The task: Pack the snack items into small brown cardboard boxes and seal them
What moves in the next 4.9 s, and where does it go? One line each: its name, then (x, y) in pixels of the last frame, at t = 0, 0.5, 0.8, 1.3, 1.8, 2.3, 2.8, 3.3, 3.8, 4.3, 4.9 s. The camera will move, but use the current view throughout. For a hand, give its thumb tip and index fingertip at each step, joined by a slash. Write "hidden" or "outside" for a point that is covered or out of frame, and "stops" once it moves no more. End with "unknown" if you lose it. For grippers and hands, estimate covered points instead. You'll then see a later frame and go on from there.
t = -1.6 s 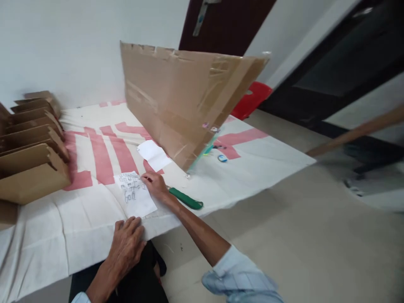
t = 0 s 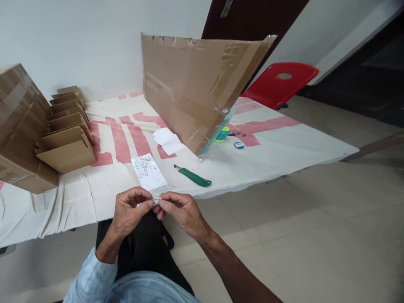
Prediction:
small white label sticker: (157, 200) (153, 204) (152, 206) (150, 204) (150, 201) (149, 205) (148, 204) (144, 201) (147, 201) stops
left hand: (157, 200)/(152, 202) (154, 202)/(147, 201) (148, 203)/(146, 200) (145, 204)/(146, 202) (147, 202)/(148, 207) (148, 202)/(148, 207) (146, 205)/(146, 208) (145, 204)/(144, 209) (148, 203)/(148, 207) (148, 202)/(147, 209) (150, 197)/(148, 206)
right hand: (157, 201)/(156, 209) (155, 201)/(154, 209) (157, 203)/(154, 211) (152, 201)/(153, 209) (153, 201)/(152, 207) (152, 203)/(152, 214) (147, 208)/(149, 213) (146, 200)/(149, 208) (147, 198)/(149, 205) (147, 202)/(149, 209) (148, 200)/(149, 204)

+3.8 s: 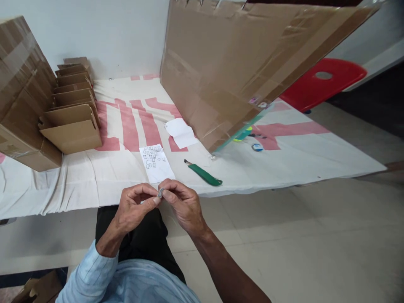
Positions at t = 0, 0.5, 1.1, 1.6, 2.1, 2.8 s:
small white label sticker: (160, 194) (161, 199) (160, 195) (164, 152) (161, 153) (161, 154)
left hand: (164, 196)/(160, 200) (165, 195)/(160, 201) (165, 189)/(159, 197) (156, 189)/(159, 188) (157, 188)/(159, 187) (157, 187)/(162, 183)
right hand: (162, 191)/(161, 197) (162, 195)/(161, 202) (160, 192)/(159, 196) (164, 150)/(165, 154) (162, 154)/(164, 156) (163, 154)/(161, 157)

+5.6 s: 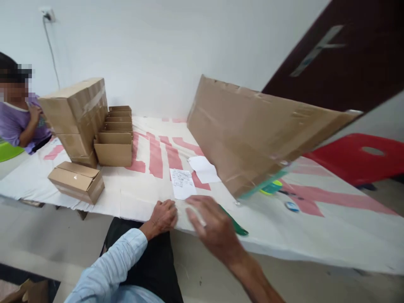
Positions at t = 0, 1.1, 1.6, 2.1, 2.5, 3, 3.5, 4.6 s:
small brown cardboard box: (76, 182) (76, 182) (117, 195) (132, 196) (134, 195) (129, 200) hidden (123, 189)
small white sticker scrap: hidden hidden hidden (109, 200) (109, 200) (126, 195) (115, 205) hidden
left hand: (175, 217)/(175, 215) (65, 188)/(54, 184) (96, 201)/(93, 190) (115, 217)/(110, 187) (123, 216)/(115, 186) (130, 216)/(120, 184) unknown
right hand: (194, 214)/(187, 210) (193, 222)/(193, 213) (156, 206)/(157, 192) unknown

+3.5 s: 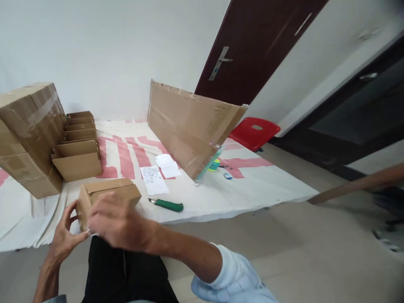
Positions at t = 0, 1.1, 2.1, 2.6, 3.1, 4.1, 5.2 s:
green utility knife: (167, 205) (167, 205) (167, 205) (167, 205) (167, 205) (113, 201) (111, 191)
small brown cardboard box: hidden (97, 208) (97, 211) (98, 210) (98, 214) (101, 218) (102, 215)
right hand: (94, 218)/(94, 223) (153, 181)/(155, 180) (161, 182)/(158, 179) (157, 182)/(155, 181) (158, 187)/(156, 185) (119, 200)/(122, 205) (118, 188)/(125, 190)

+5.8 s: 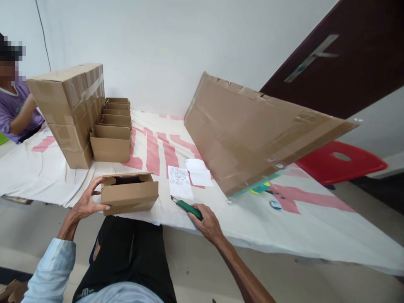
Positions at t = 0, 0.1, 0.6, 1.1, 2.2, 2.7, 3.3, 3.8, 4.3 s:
green utility knife: (187, 208) (191, 208) (194, 214) stops
small brown cardboard box: (129, 194) (130, 193) (130, 196) (133, 196) (135, 200) (137, 200) (146, 193) stops
purple snack packet: hidden hidden (139, 195) (139, 195) (137, 202) (133, 202) (158, 158) (144, 159) (139, 126)
left hand: (109, 206)/(106, 179) (110, 206)/(106, 177) (103, 212)/(107, 177) (100, 196)/(110, 180) (120, 205)/(115, 184) (115, 224)/(110, 182) (123, 205)/(118, 170) (133, 163)/(129, 142) (129, 132)/(130, 127)
right hand: (190, 212)/(190, 209) (192, 211)/(193, 207) (155, 202)/(156, 201) (161, 211)/(162, 219) (149, 203)/(147, 201) (147, 199)/(148, 204) (170, 148)/(172, 154) (161, 140)/(152, 147) (150, 128)/(143, 131)

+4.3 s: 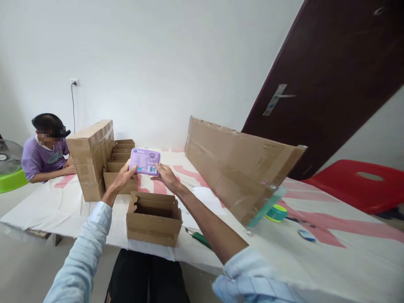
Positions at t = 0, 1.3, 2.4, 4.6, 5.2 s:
small brown cardboard box: (154, 219) (154, 219) (154, 219) (153, 202) (129, 179)
purple snack packet: (145, 162) (150, 157) (122, 188) (127, 171) hidden
left hand: (138, 166)/(138, 163) (137, 161)/(142, 160) (119, 196)/(116, 186) (121, 191)/(119, 188) (135, 188)/(133, 193)
right hand: (154, 162)/(149, 165) (163, 157)/(154, 160) (167, 196)/(162, 190) (168, 186)/(167, 190) (141, 169)/(141, 166)

